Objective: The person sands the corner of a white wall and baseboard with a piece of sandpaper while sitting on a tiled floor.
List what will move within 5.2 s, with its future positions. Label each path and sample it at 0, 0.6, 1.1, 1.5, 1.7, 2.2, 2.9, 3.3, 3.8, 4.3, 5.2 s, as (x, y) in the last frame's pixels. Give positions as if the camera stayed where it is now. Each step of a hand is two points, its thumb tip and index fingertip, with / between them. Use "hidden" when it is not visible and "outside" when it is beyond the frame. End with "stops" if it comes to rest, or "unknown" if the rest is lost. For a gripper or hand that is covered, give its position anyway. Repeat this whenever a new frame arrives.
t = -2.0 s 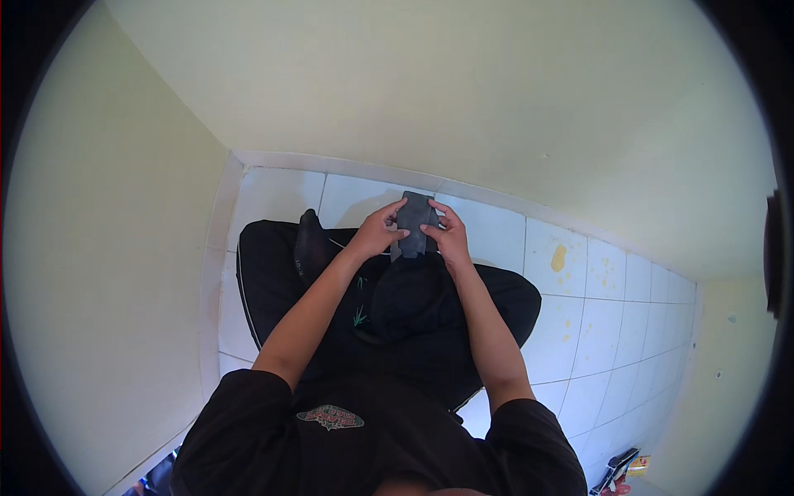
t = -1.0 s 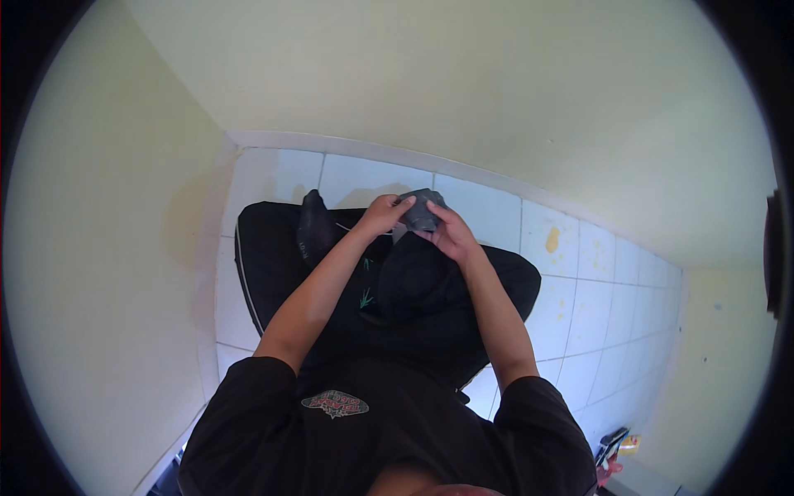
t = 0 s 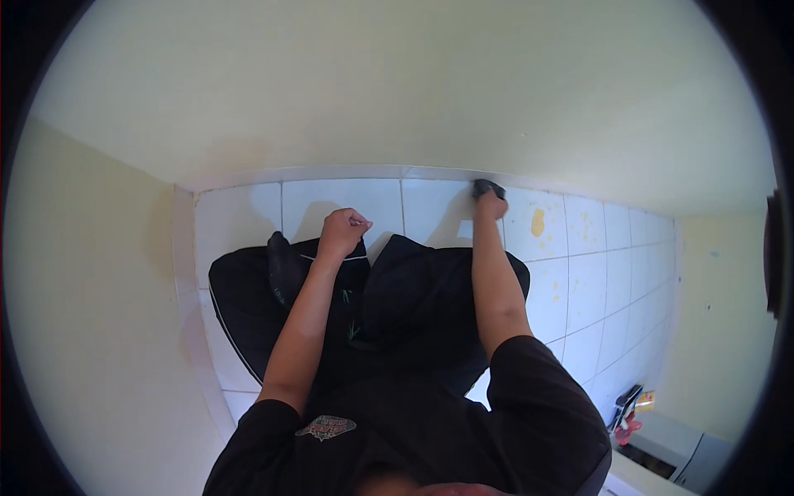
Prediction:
dark gray sandpaper: (488, 190) (460, 188) (465, 177) (470, 173) (509, 183) (494, 182) (499, 184) (505, 186) (495, 183) (502, 183) (485, 179)
right hand: (474, 185)/(479, 194) (458, 181)/(459, 187) (474, 172)/(476, 176) (475, 168)/(474, 174) (514, 180)/(510, 185) (498, 177)/(496, 180) (507, 181)/(507, 183) (511, 180)/(511, 181) (500, 176)/(501, 180) (505, 176)/(504, 179) (491, 173)/(490, 176)

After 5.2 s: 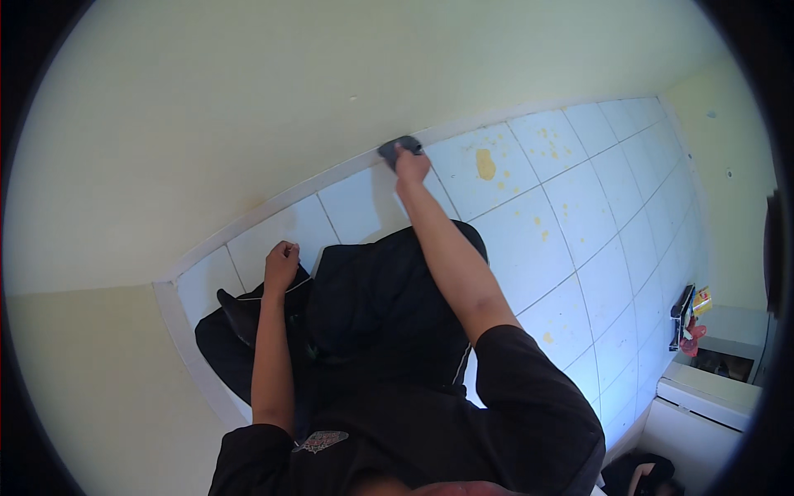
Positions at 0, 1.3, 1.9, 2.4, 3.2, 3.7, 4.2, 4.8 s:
dark gray sandpaper: (398, 150) (405, 149) (433, 144) (411, 152) (420, 146) (428, 143) (340, 184) (329, 188)
right hand: (400, 142)/(402, 144) (404, 143)/(409, 145) (430, 142)/(432, 144) (410, 146)/(411, 145) (417, 143)/(420, 145) (422, 141)/(425, 144) (334, 175)/(337, 173) (327, 189)/(332, 185)

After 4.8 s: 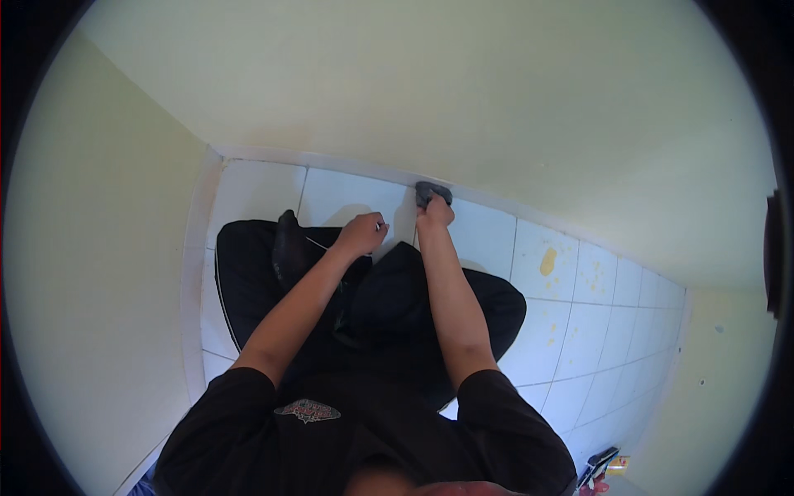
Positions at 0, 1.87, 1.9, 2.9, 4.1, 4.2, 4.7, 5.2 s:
dark gray sandpaper: (433, 192) (423, 186) (419, 185) (422, 190) (398, 185) (402, 189) (407, 184) (379, 179)
left hand: (388, 228)/(381, 227) (385, 224)/(378, 223) (385, 223)/(378, 223) (389, 222)/(381, 222) (393, 181)/(395, 185) (397, 179)/(399, 185) (398, 181)/(395, 183) (375, 173)/(373, 177)
right hand: (432, 192)/(436, 191) (426, 186)/(427, 184) (426, 186)/(427, 183) (423, 184)/(426, 182) (430, 214)/(429, 213) (429, 213)/(428, 213) (427, 214)/(425, 212) (420, 214)/(421, 213)

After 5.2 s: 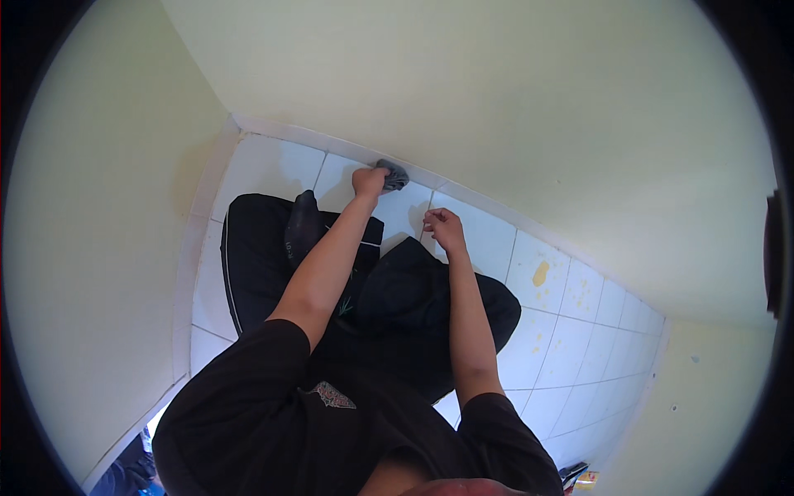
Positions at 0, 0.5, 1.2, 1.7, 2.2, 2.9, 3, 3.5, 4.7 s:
dark gray sandpaper: (392, 175) (384, 173) (373, 167) (362, 165) (360, 166) (357, 173) (363, 167) (348, 161) (339, 150)
left hand: (389, 169)/(387, 172) (381, 165)/(380, 173) (370, 160)/(365, 168) (358, 155)/(357, 166) (350, 156)/(349, 166) (357, 167)/(357, 168) (360, 163)/(360, 165) (343, 151)/(343, 159) (331, 141)/(332, 150)

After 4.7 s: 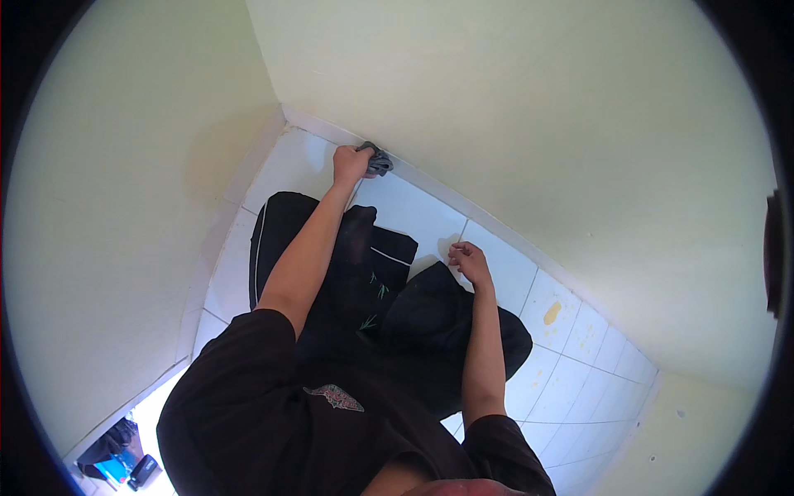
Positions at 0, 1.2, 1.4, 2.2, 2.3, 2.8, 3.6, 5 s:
dark gray sandpaper: (376, 159) (362, 150) (349, 150) (343, 144) (350, 145) (334, 144) (333, 135) (443, 222)
left hand: (370, 148)/(368, 157) (354, 143)/(354, 155) (344, 142)/(345, 154) (336, 135)/(336, 146) (341, 134)/(340, 146) (329, 136)/(331, 142) (322, 129)/(323, 138) (438, 222)/(429, 210)
right hand: (451, 247)/(451, 246) (450, 250)/(451, 247) (448, 247)/(448, 244) (449, 247)/(449, 245) (451, 248)/(451, 246) (450, 249)/(449, 247) (457, 245)/(457, 242) (446, 231)/(435, 218)

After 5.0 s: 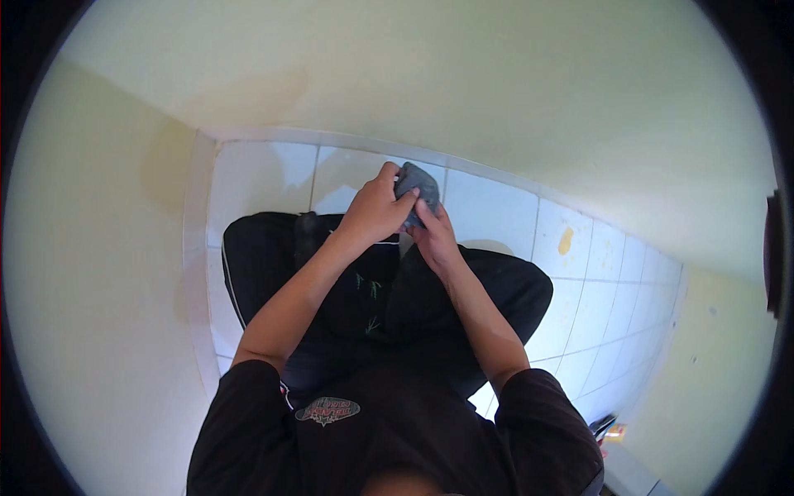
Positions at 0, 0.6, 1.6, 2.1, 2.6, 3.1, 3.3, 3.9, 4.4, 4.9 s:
dark gray sandpaper: (418, 191) (453, 184) (451, 169) (436, 169) (410, 164) (476, 188) (456, 213) (426, 198) (425, 211) (420, 219)
left hand: (412, 193)/(399, 181) (396, 197)/(383, 194) (410, 198)/(398, 196) (402, 199)/(388, 196) (391, 198)/(383, 194) (411, 205)/(410, 192) (430, 217)/(440, 197) (416, 190)/(411, 186) (423, 202)/(421, 196) (431, 204)/(432, 200)
right hand: (424, 203)/(408, 187) (452, 176)/(456, 184) (448, 171)/(464, 177) (438, 170)/(454, 176) (417, 167)/(432, 167) (471, 181)/(479, 188) (458, 201)/(453, 205) (454, 195)/(457, 186) (437, 208)/(446, 196) (436, 199)/(437, 188)

